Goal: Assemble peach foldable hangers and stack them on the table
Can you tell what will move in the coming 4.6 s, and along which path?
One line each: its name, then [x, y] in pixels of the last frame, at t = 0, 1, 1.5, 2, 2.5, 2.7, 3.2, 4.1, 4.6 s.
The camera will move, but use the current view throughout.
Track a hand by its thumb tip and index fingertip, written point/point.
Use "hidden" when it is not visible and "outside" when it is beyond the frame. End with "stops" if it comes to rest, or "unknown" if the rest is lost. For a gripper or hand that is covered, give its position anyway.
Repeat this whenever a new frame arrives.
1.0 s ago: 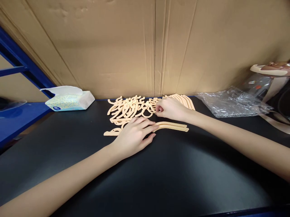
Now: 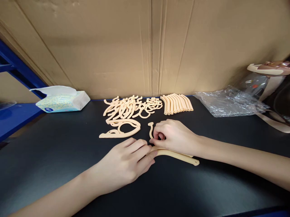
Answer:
peach hanger hook: [151, 135] [162, 129] [162, 128] [155, 128] [152, 119] [152, 125] [152, 119] [148, 135] [150, 137]
left hand: [154, 159]/[159, 152] [155, 162]/[158, 152] [152, 152]/[156, 147] [147, 145]/[152, 145] [147, 145]/[155, 139] [152, 156]/[158, 148] [150, 151]/[156, 142] [145, 141]/[146, 144] [129, 118]/[128, 121]
right hand: [154, 139]/[159, 142] [163, 111]/[161, 111] [166, 121]/[159, 125] [159, 122]/[161, 125] [153, 129]/[151, 117] [152, 131]/[151, 126] [156, 117]/[152, 117] [153, 140]/[151, 143] [156, 129]/[153, 131]

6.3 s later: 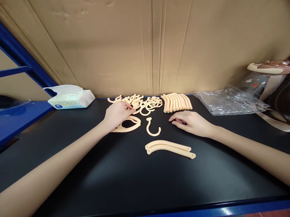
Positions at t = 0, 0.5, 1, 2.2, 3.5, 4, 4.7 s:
short curved peach hanger piece: hidden hidden [141, 113] [164, 127] [167, 125] stops
left hand: [135, 110]/[132, 112] [135, 112]/[133, 115] [142, 115]/[139, 117] [153, 129]/[150, 131] [135, 113]/[138, 113] [135, 114]/[140, 110] [136, 113]/[139, 109]
right hand: [174, 123]/[171, 123] [173, 122]/[170, 122] [175, 120]/[170, 111] [170, 130]/[165, 122] [175, 118]/[172, 119] stops

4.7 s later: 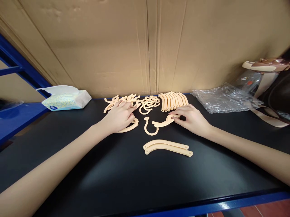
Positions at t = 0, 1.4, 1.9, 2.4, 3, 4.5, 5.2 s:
long peach hanger arm: [169, 148] [169, 148] [169, 148] [169, 148] [169, 148] [171, 148] [166, 138]
long peach hanger arm: [166, 143] [166, 143] [166, 143] [166, 143] [166, 143] [170, 143] [166, 134]
short curved peach hanger piece: [164, 124] [172, 127] [172, 128] [171, 127] stops
left hand: [133, 113]/[137, 108] [164, 152]/[167, 133] [166, 155]/[167, 132] [163, 147]/[165, 132] [163, 147]/[164, 131] [163, 152]/[168, 146] [161, 138]/[165, 135]
right hand: [173, 117]/[170, 117] [181, 123]/[183, 122] [181, 124]/[184, 124] [178, 124]/[177, 122] [178, 122]/[176, 121] unknown

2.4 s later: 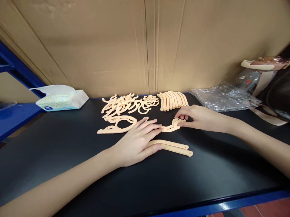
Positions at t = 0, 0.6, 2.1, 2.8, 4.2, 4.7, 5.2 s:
long peach hanger arm: [169, 148] [169, 148] [170, 148] [166, 138] [165, 137] [165, 137] [159, 130]
long peach hanger arm: [167, 143] [167, 143] [170, 143] [166, 134] [162, 133] [162, 133] [157, 126]
left hand: [163, 147]/[165, 132] [162, 147]/[163, 131] [163, 152]/[168, 147] [160, 138]/[165, 135] [115, 146]/[121, 128] [122, 153]/[126, 131] [148, 141]/[155, 135]

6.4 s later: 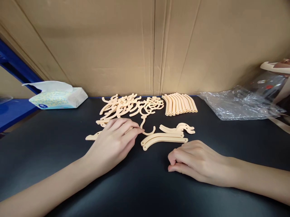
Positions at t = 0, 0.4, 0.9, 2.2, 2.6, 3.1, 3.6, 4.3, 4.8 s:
peach hanger hook: [144, 132] [144, 132] [146, 131] [147, 132] [154, 126] [157, 132] [165, 140] [169, 128] [180, 116]
left hand: [135, 134]/[142, 132] [136, 136]/[144, 138] [135, 140]/[147, 137] [129, 141]/[151, 136] [126, 146]/[156, 132] [147, 158]/[165, 138] [155, 164]/[178, 145] [143, 149]/[159, 141] [145, 150]/[147, 148]
right hand: [170, 166]/[174, 167] [170, 164]/[171, 166] [170, 166]/[171, 169] [170, 166]/[170, 169] [169, 166]/[170, 170] [172, 163]/[154, 154] [171, 170]/[152, 161] [176, 147]/[165, 151] [182, 134]/[176, 134]

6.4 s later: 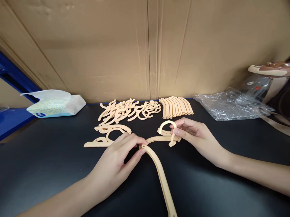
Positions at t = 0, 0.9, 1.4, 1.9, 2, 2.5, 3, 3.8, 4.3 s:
long peach hanger arm: [162, 177] [142, 174] [137, 168] [128, 167] [138, 152] [138, 166] [163, 151] [159, 150] [160, 152]
left hand: [143, 149]/[148, 149] [138, 142]/[144, 139] [136, 135]/[140, 133] [145, 143]/[145, 130] [144, 150]/[147, 132] [144, 162]/[156, 145] [156, 152]/[163, 147] [157, 153]/[158, 150] [158, 154]/[158, 149]
right hand: [173, 130]/[173, 132] [173, 128]/[176, 130] [173, 128]/[175, 130] [174, 128]/[175, 130] [174, 129]/[174, 130] [171, 135]/[175, 132] [173, 133]/[174, 124] [173, 136]/[171, 132] [172, 142]/[170, 136]

